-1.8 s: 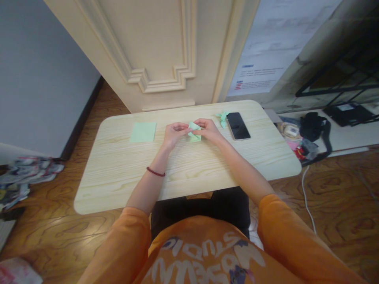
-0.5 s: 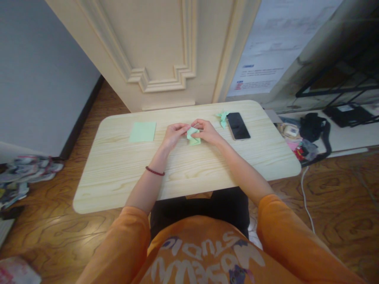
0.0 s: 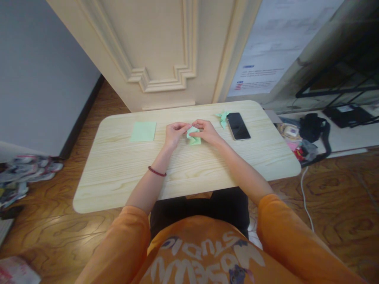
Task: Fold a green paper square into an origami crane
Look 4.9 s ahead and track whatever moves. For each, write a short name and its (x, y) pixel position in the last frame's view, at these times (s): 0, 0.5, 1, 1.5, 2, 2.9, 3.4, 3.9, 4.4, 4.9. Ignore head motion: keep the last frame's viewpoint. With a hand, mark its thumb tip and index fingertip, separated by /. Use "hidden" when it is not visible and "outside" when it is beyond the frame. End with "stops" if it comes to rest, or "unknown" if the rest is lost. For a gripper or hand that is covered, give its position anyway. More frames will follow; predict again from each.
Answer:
left hand: (193, 125)/(189, 126) (190, 124)/(190, 125) (191, 127)/(190, 127) (191, 126)/(187, 126) (192, 125)/(187, 126) (193, 129)/(189, 127) (192, 129)/(188, 126) (193, 127)/(188, 124) (194, 128)/(188, 125) (197, 133)/(190, 128)
right hand: (189, 136)/(191, 128) (190, 135)/(193, 127) (190, 135)/(192, 128) (189, 136)/(191, 129) (190, 136)/(191, 129) (191, 133)/(194, 126) (191, 130)/(195, 127) (190, 128)/(195, 126) (191, 127)/(194, 126) (192, 126)/(194, 130)

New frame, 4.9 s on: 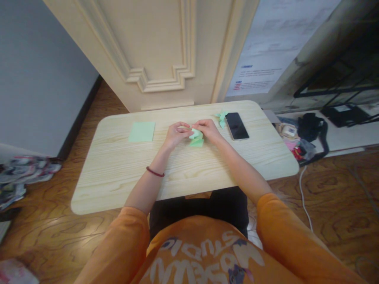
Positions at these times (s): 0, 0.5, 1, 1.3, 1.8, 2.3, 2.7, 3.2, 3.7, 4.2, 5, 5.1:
left hand: (196, 133)/(189, 128) (195, 134)/(189, 129) (194, 129)/(189, 129) (194, 128)/(188, 128) (191, 124)/(180, 126) (191, 125)/(184, 124) (192, 126)/(184, 125) (190, 128)/(185, 125) (191, 128)/(185, 126) stops
right hand: (191, 126)/(193, 130) (195, 117)/(194, 128) (192, 124)/(193, 128) (191, 124)/(193, 127) (187, 128)/(191, 127) (190, 125)/(194, 125) (190, 124)/(195, 128) (191, 122)/(195, 125) (192, 127)/(191, 127) (196, 123)/(195, 124) (193, 122)/(192, 124) (194, 120)/(191, 123)

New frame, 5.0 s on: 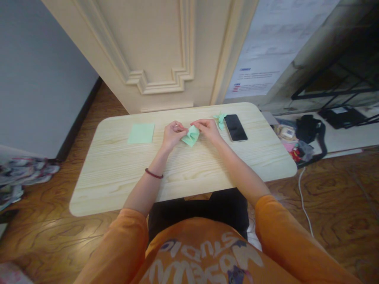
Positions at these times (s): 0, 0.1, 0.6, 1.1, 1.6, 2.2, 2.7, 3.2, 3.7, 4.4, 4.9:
partly folded green origami paper: (191, 136) (191, 135) (190, 134) (191, 131) (187, 131) (185, 132) (185, 128) (190, 130) (195, 126) (187, 131) (187, 129)
left hand: (189, 130)/(182, 129) (189, 131)/(182, 129) (187, 130)/(182, 128) (189, 126)/(184, 125) (188, 126)/(184, 125) (184, 126)/(181, 124) (185, 124)/(181, 119) (190, 128)/(187, 123) (191, 130)/(188, 126) (185, 127)/(182, 122) (183, 126)/(183, 123)
right hand: (192, 123)/(191, 126) (193, 121)/(191, 125) (190, 126)/(193, 128) (193, 123)/(193, 123) (188, 128)/(185, 126) (186, 132)/(181, 127) (188, 128)/(182, 124) (190, 124)/(194, 128) (197, 120)/(200, 124) (190, 127)/(190, 122) (191, 132)/(190, 125)

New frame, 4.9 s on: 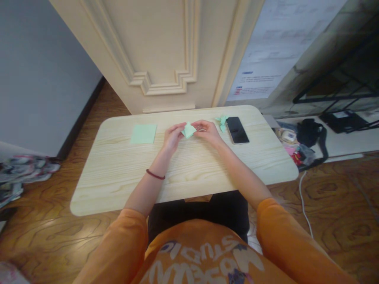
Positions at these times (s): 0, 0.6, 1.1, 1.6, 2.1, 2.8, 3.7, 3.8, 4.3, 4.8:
left hand: (185, 127)/(185, 124) (192, 128)/(188, 127) (190, 129)/(188, 126) (195, 131)/(192, 123) (196, 129)/(193, 125) (190, 126)/(188, 126) (192, 128)/(190, 128) stops
right hand: (193, 133)/(192, 127) (194, 127)/(194, 125) (195, 127)/(194, 125) (197, 127)/(194, 121) (198, 126)/(197, 121) (194, 124)/(191, 123) (193, 128)/(194, 126) (193, 127)/(193, 126) (193, 127)/(191, 127) (192, 131)/(192, 128)

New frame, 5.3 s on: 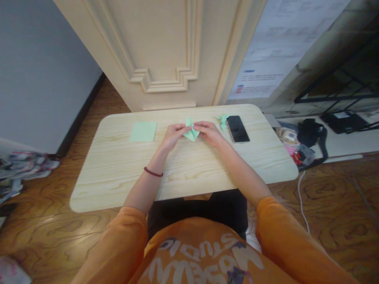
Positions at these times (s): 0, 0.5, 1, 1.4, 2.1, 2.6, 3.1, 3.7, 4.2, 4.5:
left hand: (192, 127)/(191, 128) (192, 127)/(191, 128) (193, 129)/(191, 127) (193, 129)/(190, 128) (193, 131)/(190, 128) (190, 129)/(187, 126) (193, 130)/(188, 127) (192, 130)/(188, 126) (189, 127)/(186, 123) (189, 127)/(186, 122)
right hand: (193, 128)/(192, 125) (194, 127)/(193, 125) (193, 127)/(194, 125) (193, 127)/(193, 125) (192, 129)/(193, 126) (191, 133)/(192, 128) (190, 133)/(193, 130) (190, 135)/(193, 131) stops

